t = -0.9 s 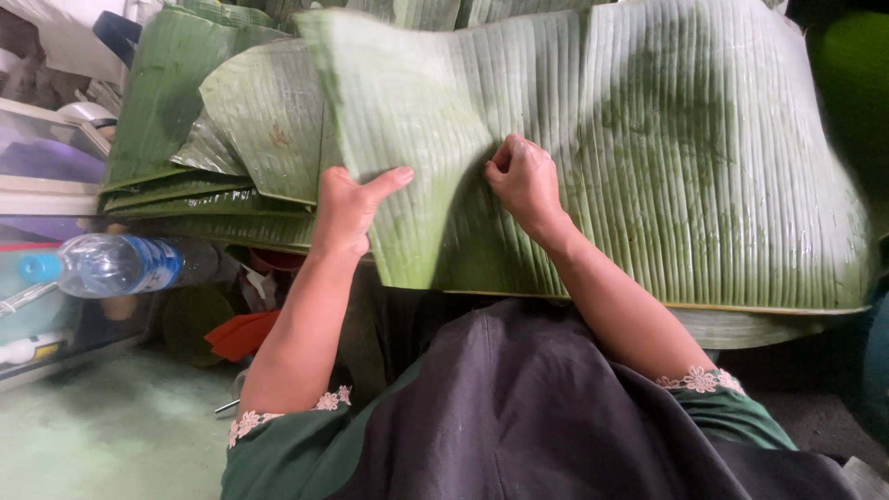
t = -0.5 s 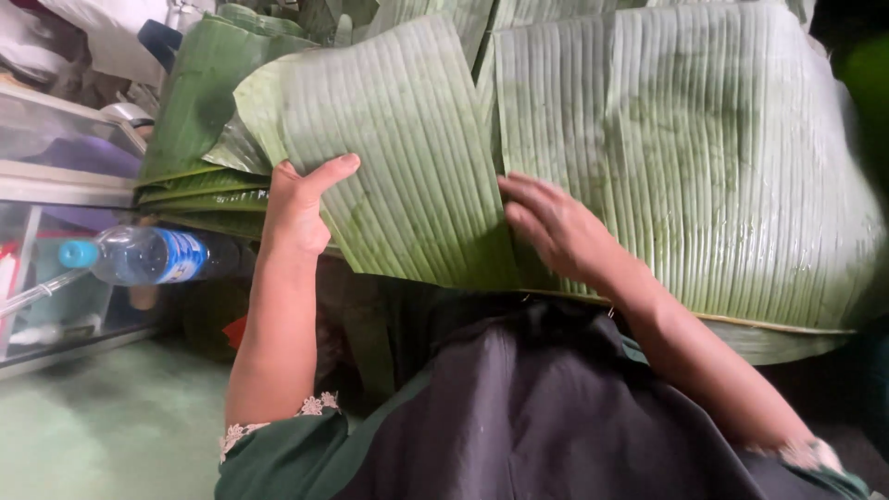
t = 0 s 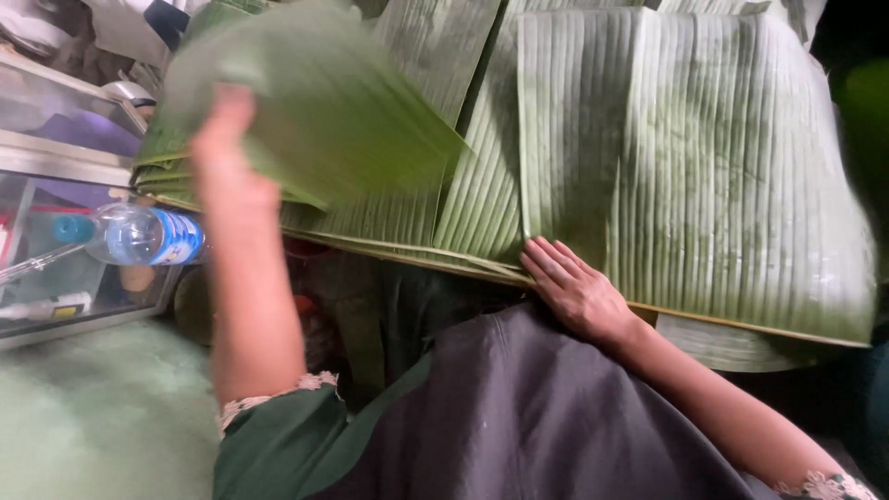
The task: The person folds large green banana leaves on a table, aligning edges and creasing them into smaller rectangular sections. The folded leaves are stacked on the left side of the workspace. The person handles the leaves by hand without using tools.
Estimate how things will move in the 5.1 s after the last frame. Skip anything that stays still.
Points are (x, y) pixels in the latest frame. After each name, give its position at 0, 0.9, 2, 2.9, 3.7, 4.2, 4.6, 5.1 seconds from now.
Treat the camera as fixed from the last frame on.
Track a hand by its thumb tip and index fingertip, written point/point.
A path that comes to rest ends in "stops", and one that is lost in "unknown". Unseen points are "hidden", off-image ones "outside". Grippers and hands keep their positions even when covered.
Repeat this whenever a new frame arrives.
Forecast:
large banana leaf: (688, 174) (647, 170) (677, 171) (711, 157) (707, 168) (813, 88) (769, 117) (694, 165)
banana leaf sections: (320, 111) (429, 91) (442, 71) (412, 123) (332, 123) (302, 122) (360, 128) (492, 138)
left hand: (257, 82)/(255, 90) (465, 152)/(441, 169) (464, 154)/(433, 187) (389, 140)/(394, 178) (254, 132)/(241, 138) (196, 103)/(218, 111) (268, 98)/(264, 122) (508, 160)/(519, 181)
right hand: (529, 286)/(520, 259) (586, 169)/(563, 152) (577, 105)/(525, 86) (624, 137)/(593, 82) (591, 274)/(569, 239) (827, 225)/(828, 187) unknown

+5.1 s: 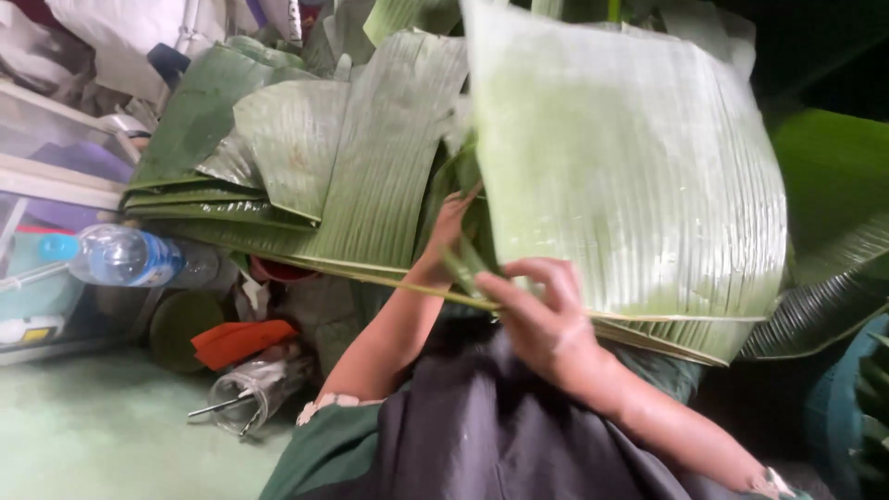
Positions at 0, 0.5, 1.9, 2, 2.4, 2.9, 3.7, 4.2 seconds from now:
large banana leaf: (625, 174) (614, 184) (614, 190) (613, 188) (625, 189) (624, 184) (602, 183) (620, 181)
banana leaf sections: (461, 160) (429, 118) (434, 136) (431, 133) (442, 132) hidden hidden hidden
left hand: (476, 179)/(487, 199) (464, 173)/(487, 187) (448, 173)/(455, 176) (445, 167)/(450, 172) (451, 174)/(456, 179) (491, 183)/(479, 188) (471, 193)/(464, 203) (485, 186)/(485, 191)
right hand: (507, 298)/(486, 281) (465, 223)/(484, 185) (384, 362)/(346, 335) (444, 281)/(424, 245) (432, 295)/(433, 288) (423, 322)/(415, 298) (577, 211)/(591, 209) (578, 214)/(595, 214)

